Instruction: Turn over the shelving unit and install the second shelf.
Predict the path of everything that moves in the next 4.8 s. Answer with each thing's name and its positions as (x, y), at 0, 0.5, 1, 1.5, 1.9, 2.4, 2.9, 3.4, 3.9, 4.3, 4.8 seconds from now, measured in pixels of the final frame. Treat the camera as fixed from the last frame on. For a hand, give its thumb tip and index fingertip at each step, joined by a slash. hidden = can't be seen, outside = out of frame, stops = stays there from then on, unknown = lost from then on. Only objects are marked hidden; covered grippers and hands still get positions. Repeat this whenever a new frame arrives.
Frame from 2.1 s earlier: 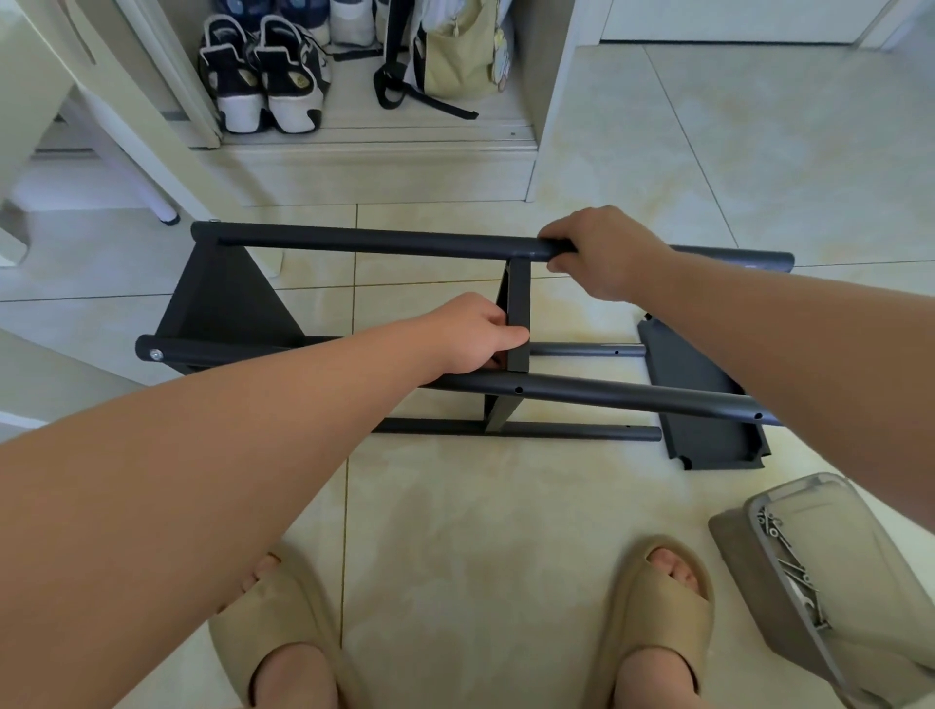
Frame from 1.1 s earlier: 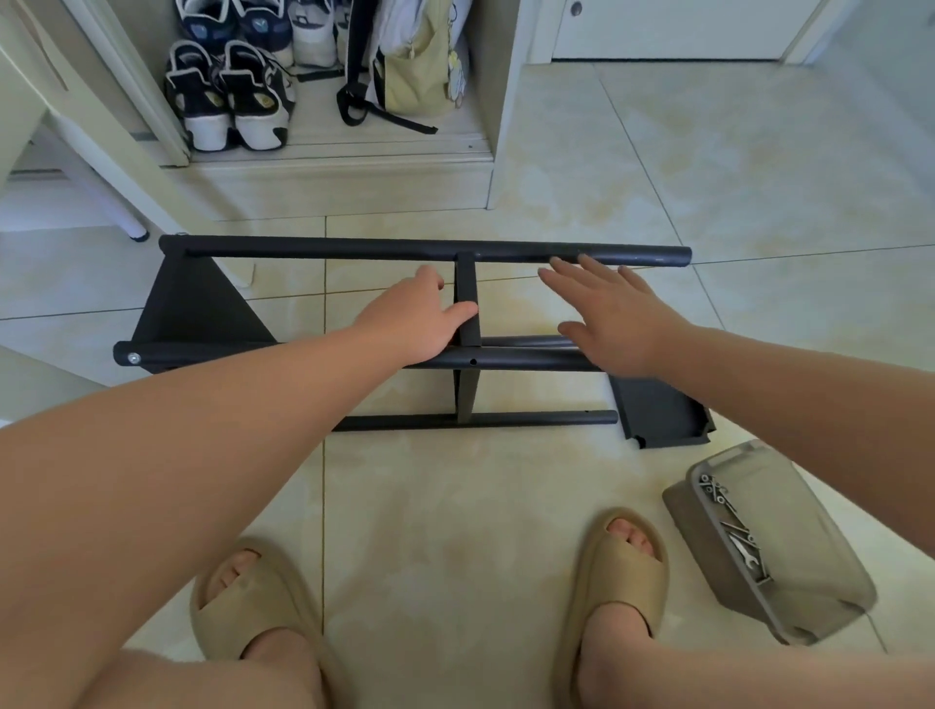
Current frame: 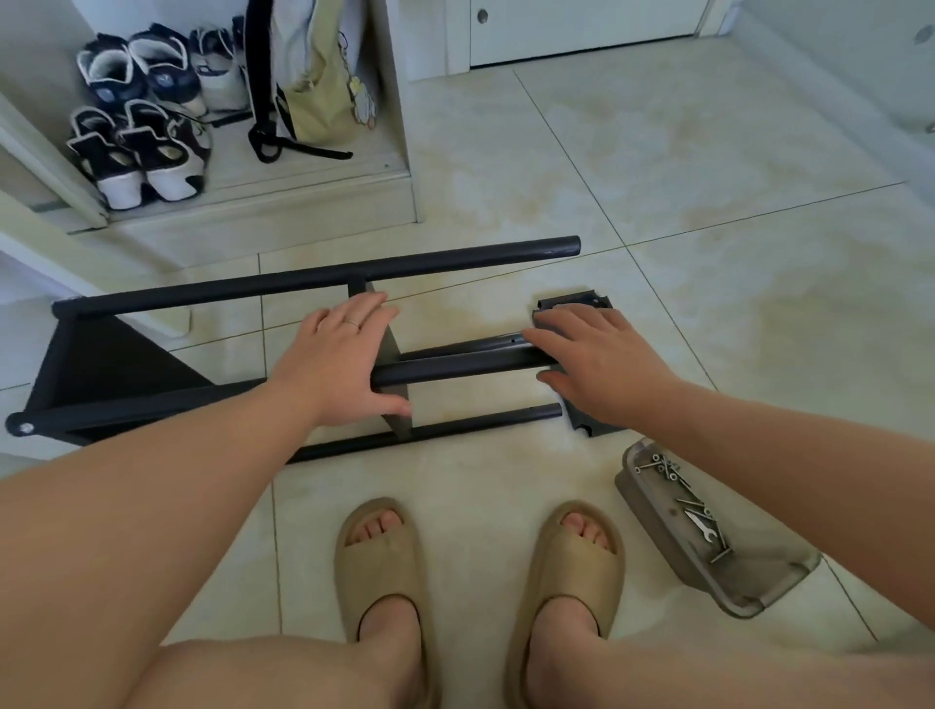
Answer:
black metal shelving unit: (358, 358) (353, 364) (453, 338) (332, 367) (302, 373) (315, 349) stops
translucent plastic hardware box: (713, 526) (713, 526) (713, 526) (713, 526) (713, 526) (713, 526) (713, 526) (723, 491) (732, 502) (732, 503) (713, 520)
left hand: (417, 403)/(394, 300) (365, 390)/(329, 386) (472, 366)/(437, 361) (358, 395)/(321, 390) (333, 409)/(291, 374) (559, 441)/(550, 404) (619, 488)/(644, 468) (628, 493)/(662, 490) (642, 493)/(657, 473) (654, 490)/(648, 472) (558, 436)/(560, 430)
right hand: (542, 372)/(526, 329) (514, 357)/(507, 341) (623, 337)/(611, 321) (505, 348)/(499, 336) (477, 358)/(467, 337) (667, 441)/(657, 381) (707, 500)/(695, 475) (695, 488)/(674, 458) (687, 487)/(676, 476) (687, 483)/(680, 479) (689, 410)/(687, 410)

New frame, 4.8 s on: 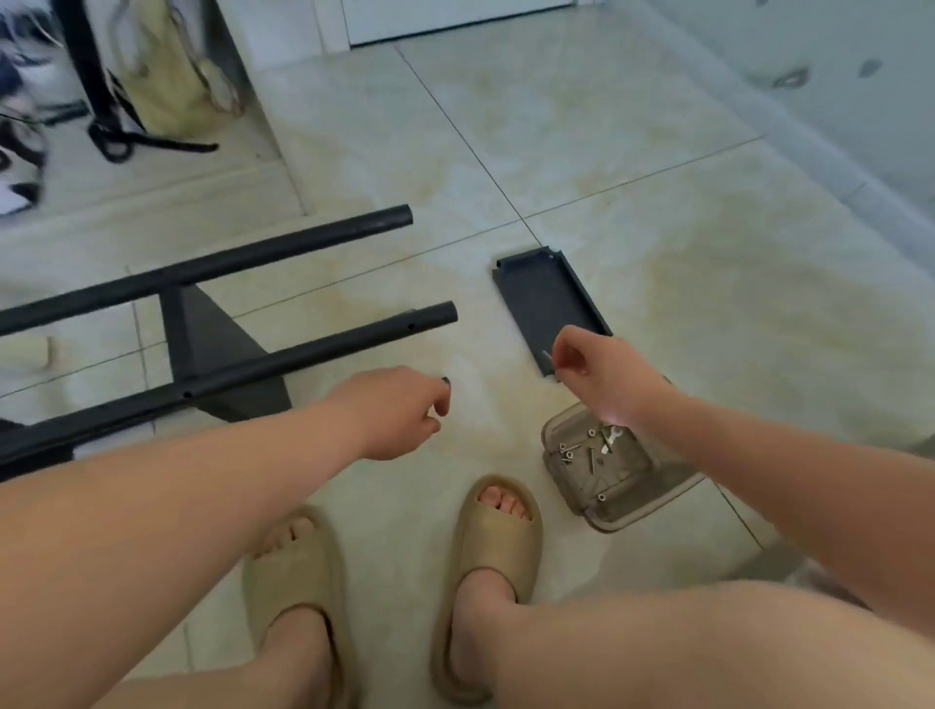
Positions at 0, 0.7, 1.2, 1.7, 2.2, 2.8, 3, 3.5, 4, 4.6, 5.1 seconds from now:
black metal shelving unit: (197, 365) (246, 377) (253, 376) (282, 360) (281, 361) (282, 363) (285, 366) (284, 364) (287, 356) (276, 354) (276, 354)
silver bolt: (548, 355) (192, 383) (189, 386) (243, 368) (245, 368) (242, 366) (245, 366) (250, 367) stops
left hand: (440, 415)/(446, 409) (143, 347)/(164, 374) (203, 350)/(192, 394) (252, 325)/(253, 361) (248, 326)/(247, 363) (250, 326)/(246, 361) (254, 328)/(251, 363) (255, 327)/(246, 363) (243, 322)/(235, 355) (439, 361)/(434, 335) (523, 456)/(549, 435)
right hand: (565, 370)/(562, 371) (221, 384)/(205, 389) (227, 388)/(208, 394) (275, 369)/(261, 377) (262, 364)/(255, 372) (264, 364)/(254, 370) (259, 367)/(248, 378) (257, 359)/(260, 361) (263, 355)/(267, 343) (524, 414)/(499, 357) (608, 450)/(587, 432)

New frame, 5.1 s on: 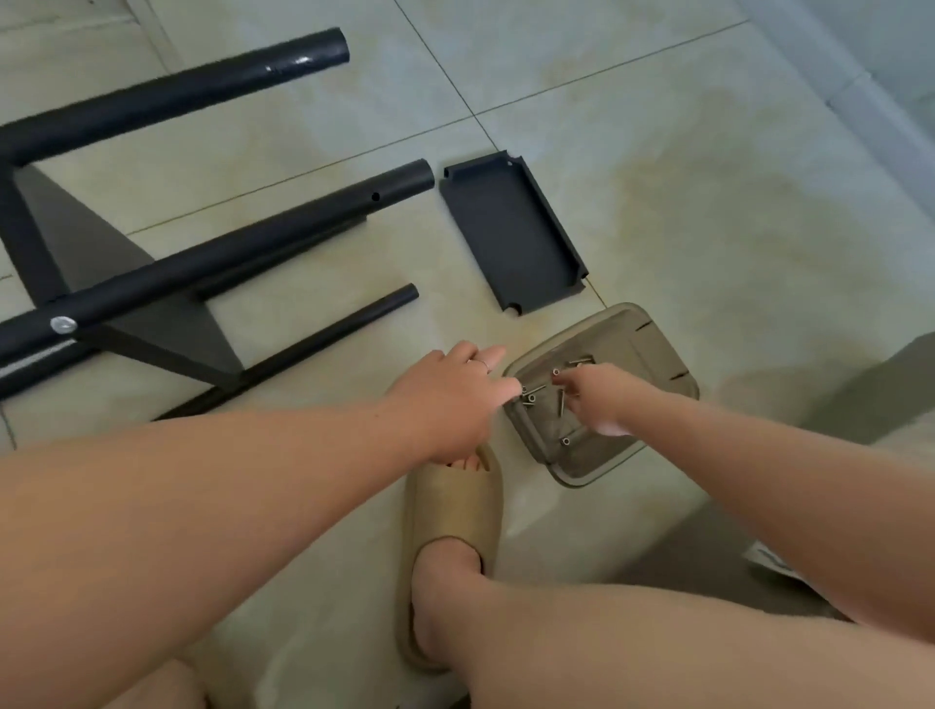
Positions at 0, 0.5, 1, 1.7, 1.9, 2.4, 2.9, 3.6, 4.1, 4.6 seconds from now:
black metal shelving unit: (124, 285) (124, 285) (124, 285) (124, 285) (124, 285) (124, 285) (124, 285) (166, 315) stops
translucent plastic hardware box: (599, 395) (596, 406) (595, 407) (581, 408) stops
small metal nut: hidden hidden hidden hidden (505, 308) outside (9, 264) (97, 300) hidden hidden
left hand: (479, 414)/(510, 386) (517, 413)/(518, 396) (511, 426)/(517, 403) (491, 415)/(497, 370) (452, 352)/(444, 368) outside/(19, 276) outside (79, 328)/(120, 320) (81, 319)/(90, 315) (87, 308)/(103, 314)
right hand: (575, 396)/(551, 375) (567, 382)/(561, 379) (552, 382)/(558, 386) (557, 375)/(554, 373) (505, 310)/(508, 306) outside outside (46, 349)/outside (46, 347)/outside (47, 345)/outside

